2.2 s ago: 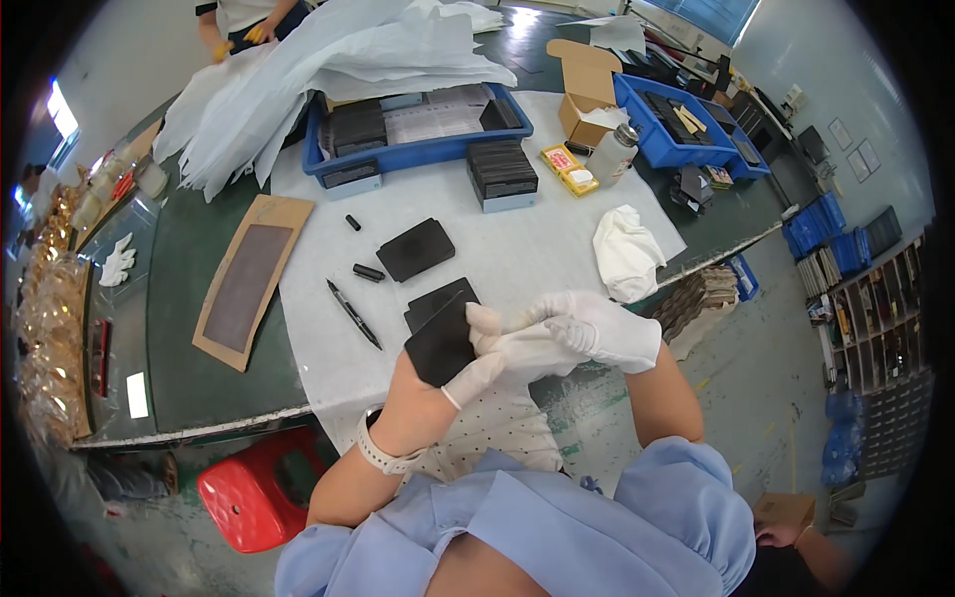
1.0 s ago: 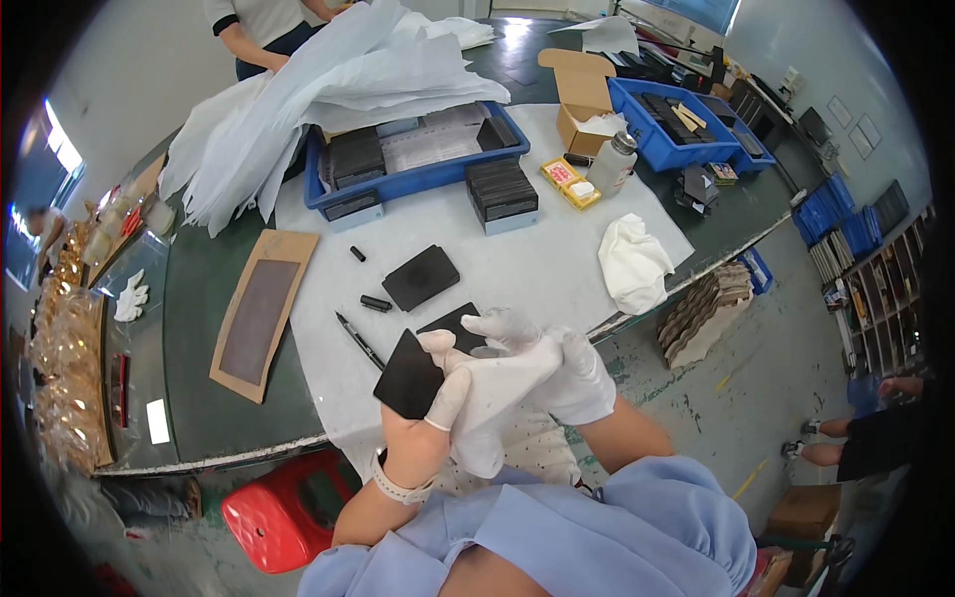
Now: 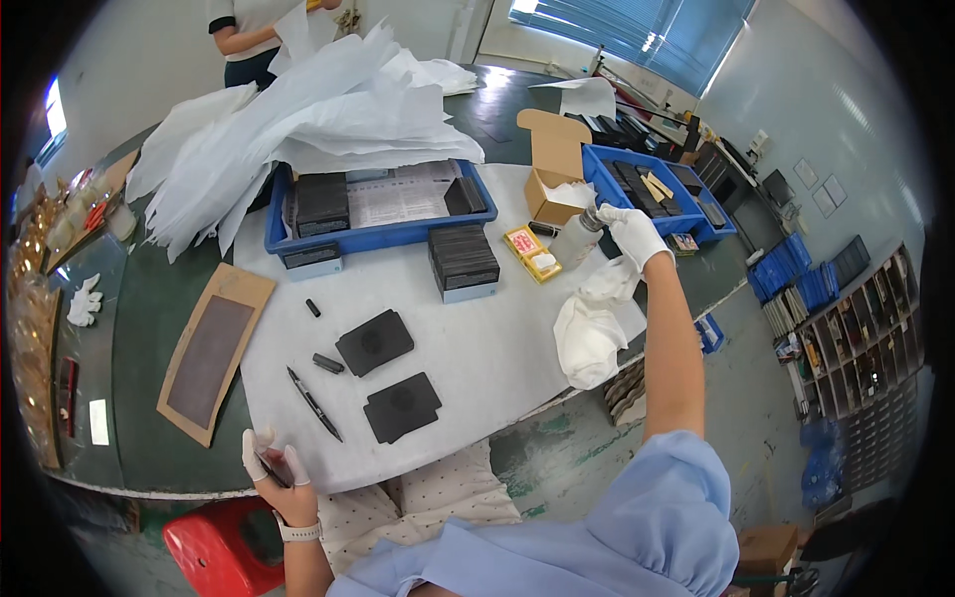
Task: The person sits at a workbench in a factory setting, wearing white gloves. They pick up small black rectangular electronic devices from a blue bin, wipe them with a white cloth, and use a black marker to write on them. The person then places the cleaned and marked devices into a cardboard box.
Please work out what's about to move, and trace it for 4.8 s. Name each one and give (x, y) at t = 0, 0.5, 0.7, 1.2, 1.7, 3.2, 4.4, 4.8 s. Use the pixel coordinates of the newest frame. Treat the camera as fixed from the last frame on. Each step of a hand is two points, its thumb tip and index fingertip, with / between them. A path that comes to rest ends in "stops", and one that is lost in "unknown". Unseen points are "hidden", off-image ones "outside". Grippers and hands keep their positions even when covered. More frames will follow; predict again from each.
stack of black card holders with light blue sleeves: (275, 467) (282, 469) (284, 473) (307, 470) (325, 452) (337, 482) stops
white wiping cloth: (600, 298) (602, 294) (602, 295) (579, 342) (601, 325) (363, 478) (368, 464) (364, 474)
left hand: (286, 452)/(246, 430) (293, 456)/(254, 434) (296, 460)/(254, 437) (325, 461)/(281, 432) (357, 456)/(297, 423) (324, 483)/(326, 440) stops
right hand: (609, 223)/(598, 215) (618, 221)/(606, 209) (627, 223)/(608, 204) (566, 262)/(562, 257) (572, 253)/(572, 247) (391, 492)/(358, 483) (395, 475)/(364, 469) (389, 485)/(364, 481)

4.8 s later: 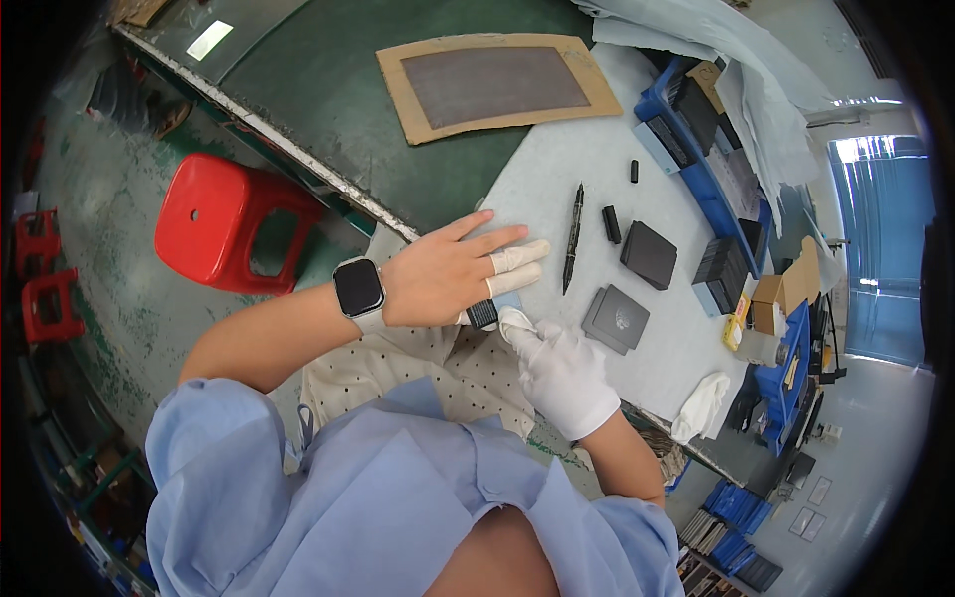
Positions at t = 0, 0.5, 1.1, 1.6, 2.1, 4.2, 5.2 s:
stack of black card holders with light blue sleeves: (491, 309) (491, 307) (484, 312) (472, 320) (472, 320) (572, 343) (567, 308)
white wiping cloth: (515, 324) (513, 327) (531, 340) (502, 362) (511, 351) (694, 364) (694, 364)
left hand: (466, 296)/(536, 269) (465, 295)/(537, 270) (464, 299)/(531, 280) (444, 308)/(525, 295) (448, 311)/(524, 294) (546, 319)/(623, 273) (533, 336)/(576, 268)
right hand: (526, 356)/(506, 329) (524, 357)/(505, 332) (539, 377)/(523, 339) (517, 379)/(496, 353) (522, 374)/(502, 347) (580, 330)/(600, 276) (641, 302)/(654, 271)

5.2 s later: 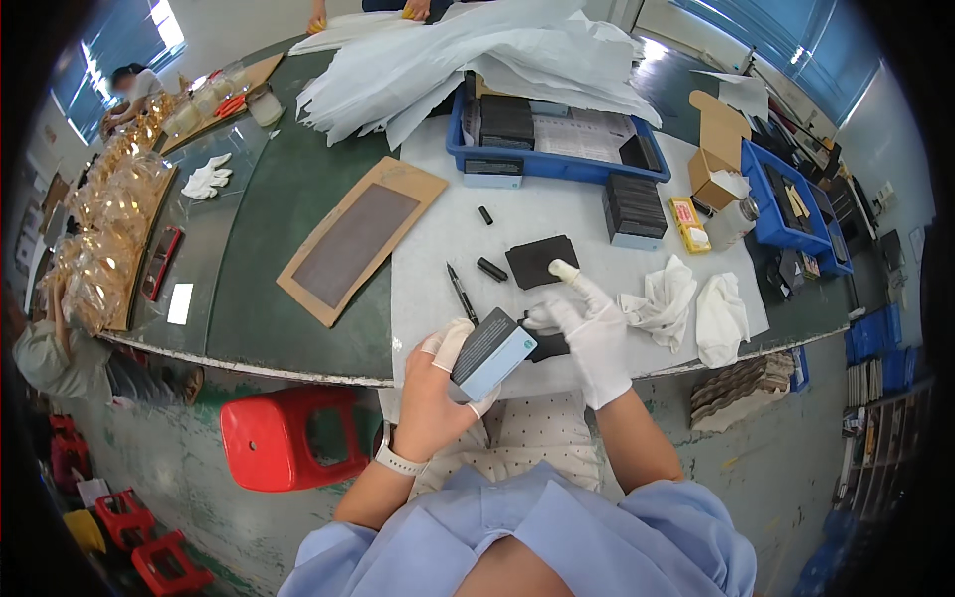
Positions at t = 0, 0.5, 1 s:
stack of black card holders with light blue sleeves: (492, 355) (513, 368) (496, 178)
left hand: (490, 390)/(469, 327) (498, 391)/(494, 323) (464, 339)/(442, 300)
right hand: (537, 309)/(545, 273) (525, 323)/(516, 284) (520, 194)/(521, 157)

